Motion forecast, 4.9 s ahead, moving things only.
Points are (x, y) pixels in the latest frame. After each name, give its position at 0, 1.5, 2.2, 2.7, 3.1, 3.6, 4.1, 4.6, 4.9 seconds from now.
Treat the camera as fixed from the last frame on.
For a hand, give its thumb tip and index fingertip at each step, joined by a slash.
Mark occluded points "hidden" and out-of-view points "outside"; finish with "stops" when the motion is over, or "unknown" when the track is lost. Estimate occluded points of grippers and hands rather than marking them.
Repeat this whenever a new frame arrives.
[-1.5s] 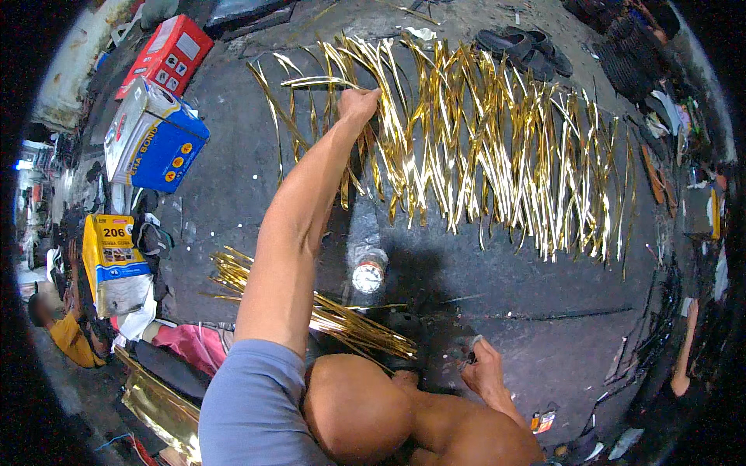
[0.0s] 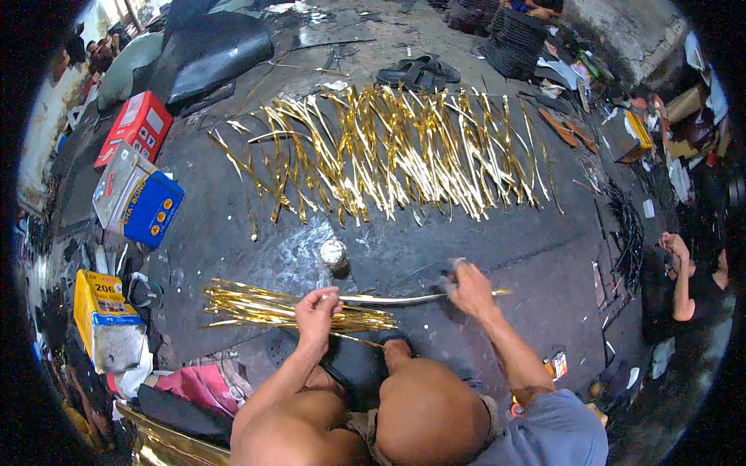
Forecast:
gold foil strip: (402, 299) (298, 314) hidden hidden hidden hidden hidden hidden hidden
gold foil strip: (242, 186) (242, 186) (242, 186) (252, 205) (125, 194) (274, 290) (281, 298) (267, 311) (291, 330)
left hand: (335, 294)/(336, 290) (227, 279)/(230, 283) (237, 265)/(220, 267) (244, 234)/(240, 235) (53, 205)/(50, 200) (251, 294)/(245, 286) (265, 299)/(262, 292) (195, 293)/(198, 293) (179, 307)/(183, 310)
right hand: (443, 288)/(450, 266) (385, 334)/(381, 323) (413, 343)/(407, 330) (416, 319)/(410, 303) (379, 285)/(385, 272) (274, 310)/(264, 281) (290, 310)/(284, 294) (316, 332)/(309, 316) (389, 344)/(386, 332)

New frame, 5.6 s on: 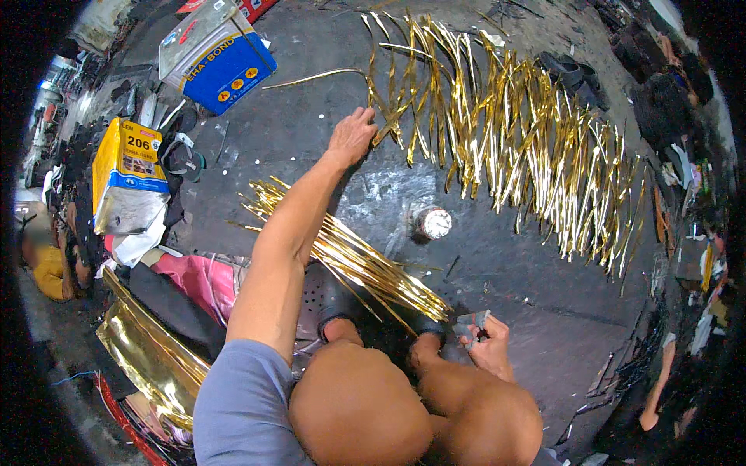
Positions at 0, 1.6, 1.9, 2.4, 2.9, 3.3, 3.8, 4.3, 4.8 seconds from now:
gold foil strip: (323, 75) (323, 75) (323, 75) (323, 75) (323, 75) (323, 75) (345, 73) hidden (517, 342)
gold foil strip: (372, 76) (375, 371) (361, 377) (351, 290) hidden hidden hidden hidden hidden
gold foil strip: hidden hidden hidden hidden (400, 108) (401, 106) (410, 104) outside (643, 390)
left hand: (367, 134)/(373, 131) (349, 252)/(351, 240) (299, 218)/(300, 215) (254, 179)/(253, 186) (320, 148)/(300, 145) (386, 108)/(379, 110) (392, 104)/(386, 101) unknown
right hand: (461, 334)/(466, 324) (375, 281)/(384, 269) (377, 295)/(387, 281) (427, 330)/(434, 319) (438, 330)/(438, 316) (456, 317)/(463, 304) (464, 314)/(467, 304) (582, 270)/(604, 253) unknown

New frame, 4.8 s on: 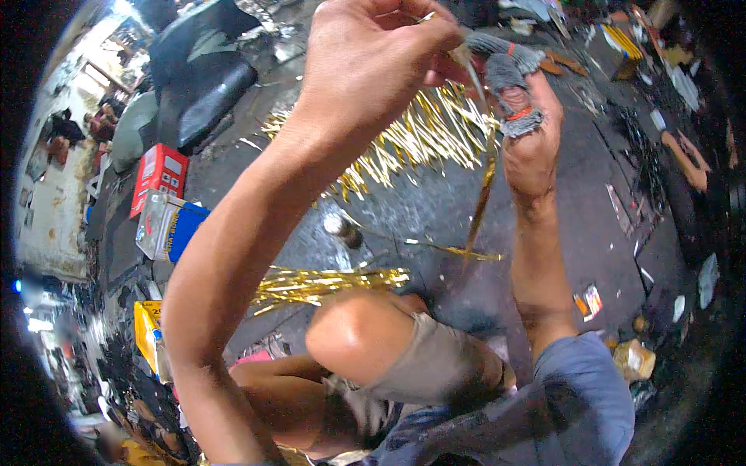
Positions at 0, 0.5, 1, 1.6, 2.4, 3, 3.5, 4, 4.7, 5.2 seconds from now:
gold foil strip: (449, 248) (428, 242) (428, 242) (428, 242) (405, 216) (431, 241) (410, 246) (396, 256) (357, 308) hidden
gold foil strip: (488, 163) (451, 163) (383, 239) (331, 280) hidden hidden hidden hidden hidden hidden
left hand: (447, 25)/(446, 36) (430, 146)/(427, 143) (351, 206)/(350, 204) (259, 272)/(261, 272) (320, 275)/(302, 277) (378, 238)/(381, 236) (364, 246)/(366, 246) (341, 257)/(343, 256) (263, 316)/(264, 319) (288, 281)/(289, 294)
right hand: (485, 83)/(480, 50) (441, 177)/(445, 147) (374, 224)/(369, 203) (422, 285)/(416, 271) (382, 227)/(389, 212) (424, 237)/(419, 224) (385, 256)/(377, 244) (372, 268)/(364, 258) (431, 296)/(421, 285) (427, 286)/(413, 279)

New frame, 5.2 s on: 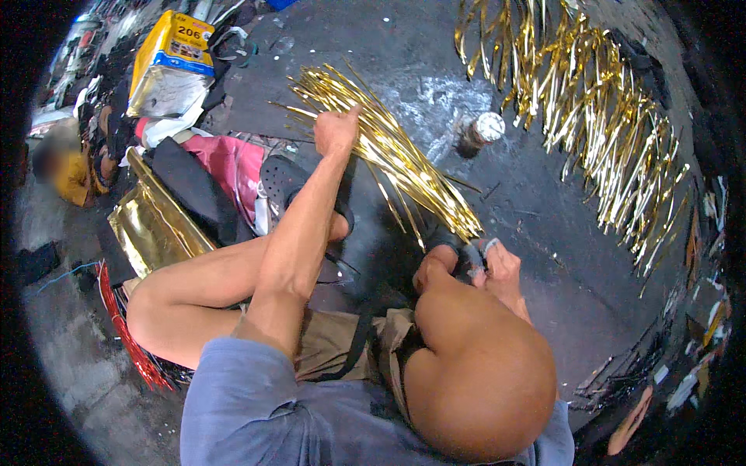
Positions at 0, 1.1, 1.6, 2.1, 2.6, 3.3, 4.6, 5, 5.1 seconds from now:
gold foil strip: (379, 134) (469, 151) (535, 284) (548, 266) stops
gold foil strip: hidden (474, 25) (474, 25) outside (470, 69) (440, 129) hidden hidden hidden
gold foil strip: hidden hidden hidden hidden (475, 10) (475, 10) (476, 10) outside (448, 23)
left hand: (360, 107)/(347, 118) (487, 164)/(481, 148) (438, 57)/(442, 45) (448, 41)/(444, 37) (441, 129)/(432, 116) (405, 93)/(405, 88) (460, 57)/(469, 51) (449, 23)/(447, 18) (439, 45)/(434, 36)
right hand: (480, 268)/(481, 252) (527, 189)/(540, 164) (555, 320)/(571, 310) (510, 203)/(532, 182) (456, 163)/(466, 140) (468, 206)/(473, 184) (493, 239)/(500, 217) (498, 198)/(506, 180) (485, 178)/(499, 150)

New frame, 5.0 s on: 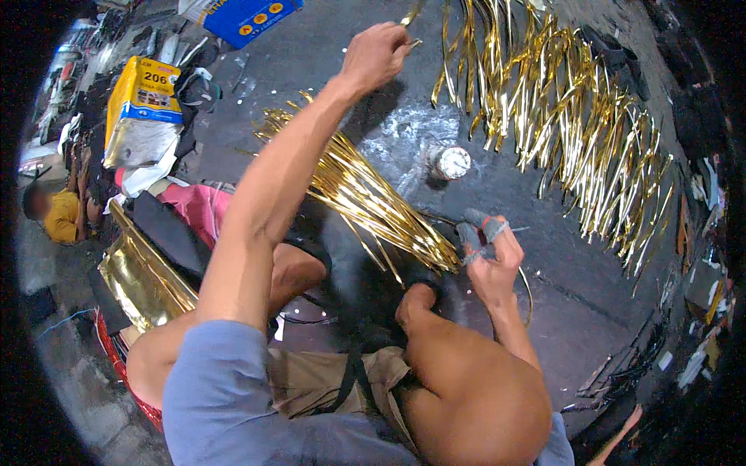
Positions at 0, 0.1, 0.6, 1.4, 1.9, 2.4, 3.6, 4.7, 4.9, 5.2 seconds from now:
gold foil strip: (413, 14) (410, 49) (431, 206) (374, 201) (369, 218) hidden hidden hidden hidden hidden
gold foil strip: hidden hidden hidden hidden (452, 43) (453, 24) (408, 201) (359, 224) (365, 236) (375, 221)
left hand: (410, 50)/(408, 44) (397, 80)/(392, 71) (419, 197)/(420, 187) (284, 111)/(284, 112) (267, 121)/(271, 124) (455, 93)/(459, 84) (417, 187)/(415, 176) (285, 101)/(287, 104) (282, 103)/(281, 109) (283, 97)/(278, 103)
right hand: (471, 234)/(477, 216) (455, 218)/(467, 190) (431, 224)/(448, 220) (441, 294)/(447, 277) (460, 311)/(462, 294) (481, 278)/(485, 265) (424, 218)/(441, 202) (451, 297)/(457, 283) (462, 310)/(468, 298) (465, 300)/(467, 289)

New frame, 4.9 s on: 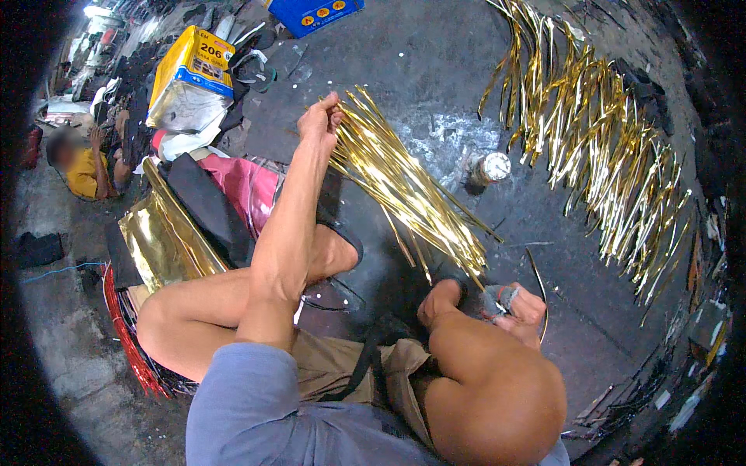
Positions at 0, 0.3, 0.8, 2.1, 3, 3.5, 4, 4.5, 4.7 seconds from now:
gold foil strip: (495, 72) (495, 72) (499, 68) (462, 185) (432, 217) (514, 271) (539, 343) (567, 417) (567, 417)
gold foil strip: hidden hidden hidden hidden (398, 246) (409, 252) (426, 259) (629, 310) (603, 286)
left hand: (335, 92)/(333, 98) (334, 88)/(328, 93) (483, 109)/(486, 103) (444, 146)/(444, 145) (347, 98)/(347, 104) (399, 256)/(406, 248) (414, 262)/(420, 258) (692, 241)/(690, 215) (518, 201)/(522, 184)
right hand: (485, 309)/(493, 296) (488, 301)/(491, 291) (511, 267)/(521, 257) (486, 227)/(485, 209) (515, 321)/(517, 308) (540, 338)/(546, 324) (542, 430)/(553, 425) (570, 319)/(598, 279) (581, 342)/(596, 320)

